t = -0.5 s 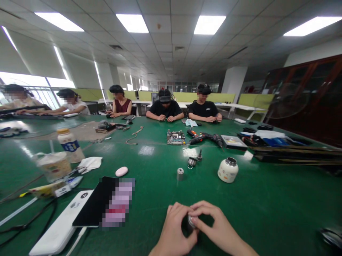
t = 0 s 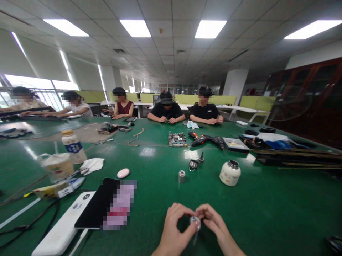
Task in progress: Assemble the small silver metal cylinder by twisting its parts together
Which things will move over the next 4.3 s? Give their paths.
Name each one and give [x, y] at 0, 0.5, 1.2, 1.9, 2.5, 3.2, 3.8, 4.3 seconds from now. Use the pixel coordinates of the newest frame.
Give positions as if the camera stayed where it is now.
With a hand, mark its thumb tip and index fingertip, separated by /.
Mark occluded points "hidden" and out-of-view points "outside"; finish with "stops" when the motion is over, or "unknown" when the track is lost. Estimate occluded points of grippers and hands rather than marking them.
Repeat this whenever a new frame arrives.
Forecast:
left hand: [198, 223]/[198, 219] [194, 219]/[197, 217] [186, 214]/[187, 211] [185, 216]/[185, 212] [192, 220]/[191, 215] [195, 224]/[200, 219] [195, 225]/[197, 221] [180, 204]/[180, 203]
right hand: [203, 217]/[197, 214] [193, 230]/[194, 224] [190, 230]/[193, 223] [191, 235]/[197, 229] [190, 235]/[192, 220] [193, 234]/[192, 221] [193, 235]/[191, 226] [188, 238]/[189, 229]

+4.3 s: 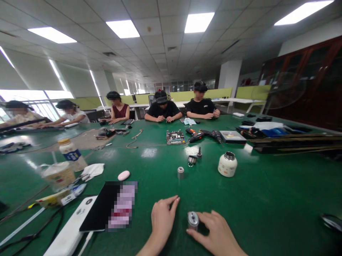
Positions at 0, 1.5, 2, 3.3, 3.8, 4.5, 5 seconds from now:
left hand: [180, 199]/[180, 197] [192, 219]/[197, 214] [194, 220]/[201, 206] [183, 203]/[184, 201] [190, 218]/[197, 214] [195, 227]/[200, 211] [194, 223]/[197, 214]

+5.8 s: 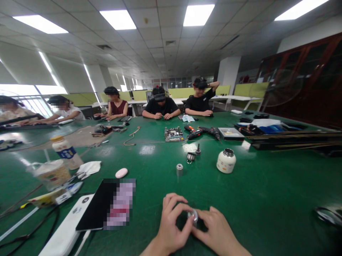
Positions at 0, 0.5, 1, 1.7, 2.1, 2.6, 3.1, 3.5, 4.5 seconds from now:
left hand: [189, 216]/[192, 212] [188, 212]/[193, 209] [180, 202]/[183, 198] [190, 215]/[197, 211] [196, 221]/[192, 210] [196, 224]/[191, 211] [202, 231]/[191, 215] [198, 227]/[190, 207] [195, 233]/[200, 216]
right hand: [191, 224]/[188, 217] [190, 225]/[189, 219] [188, 227]/[189, 219] [191, 225]/[190, 219] [200, 228]/[193, 209] [195, 213]/[192, 213] [200, 199]/[197, 196] [202, 198]/[198, 194] [193, 226]/[190, 212]

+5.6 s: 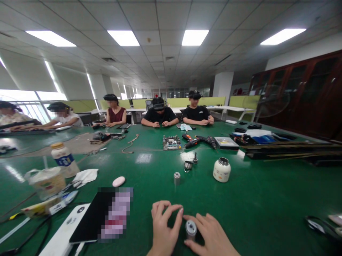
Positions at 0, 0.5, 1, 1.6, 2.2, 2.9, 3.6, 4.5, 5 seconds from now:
left hand: [180, 212]/[181, 208] [187, 229]/[196, 217] [197, 243]/[191, 231] [200, 244]/[192, 231] [200, 243]/[192, 230] [202, 244]/[193, 231] [185, 215]/[188, 211] [191, 225]/[195, 222] [198, 239]/[193, 218]
right hand: [188, 243]/[185, 218] [189, 241]/[186, 218] [203, 226]/[199, 231] [199, 207]/[196, 205] [192, 219]/[190, 218] [191, 226]/[196, 227] [200, 207]/[200, 229] [201, 205]/[198, 223] [206, 201]/[194, 201]

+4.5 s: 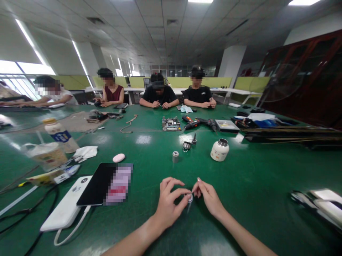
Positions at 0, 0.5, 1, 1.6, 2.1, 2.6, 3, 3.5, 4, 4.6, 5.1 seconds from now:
left hand: [187, 195]/[191, 193] [192, 206]/[189, 190] [189, 204]/[187, 199] [191, 206]/[188, 199] [191, 206]/[189, 195] [185, 190]/[186, 189] [174, 182]/[176, 180] [185, 196]/[190, 192] [193, 206]/[187, 196] [194, 207]/[187, 196] [195, 209]/[188, 195]
right hand: [198, 179]/[193, 194] [203, 177]/[191, 176] [188, 197]/[186, 181] [199, 178]/[199, 169] [188, 197]/[185, 187] [201, 177]/[196, 184] [199, 178]/[194, 186] [197, 179]/[194, 187] [205, 179]/[195, 180] [197, 180]/[201, 169] [192, 189]/[195, 172]

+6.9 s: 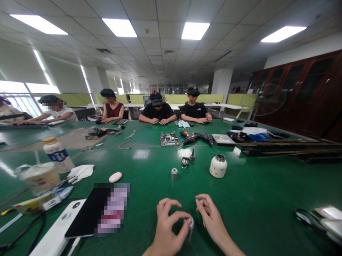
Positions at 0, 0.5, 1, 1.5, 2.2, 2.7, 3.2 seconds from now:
left hand: [186, 220]/[189, 218] [192, 230]/[187, 220] [190, 228]/[187, 222] [193, 229]/[188, 220] [190, 227]/[190, 221] [190, 228]/[190, 217] [180, 209]/[183, 205]
right hand: [197, 200]/[196, 199] [200, 202]/[197, 197] [193, 210]/[194, 193] [197, 200]/[200, 186] [190, 218]/[187, 199] [191, 214]/[190, 199] [196, 203]/[194, 200]

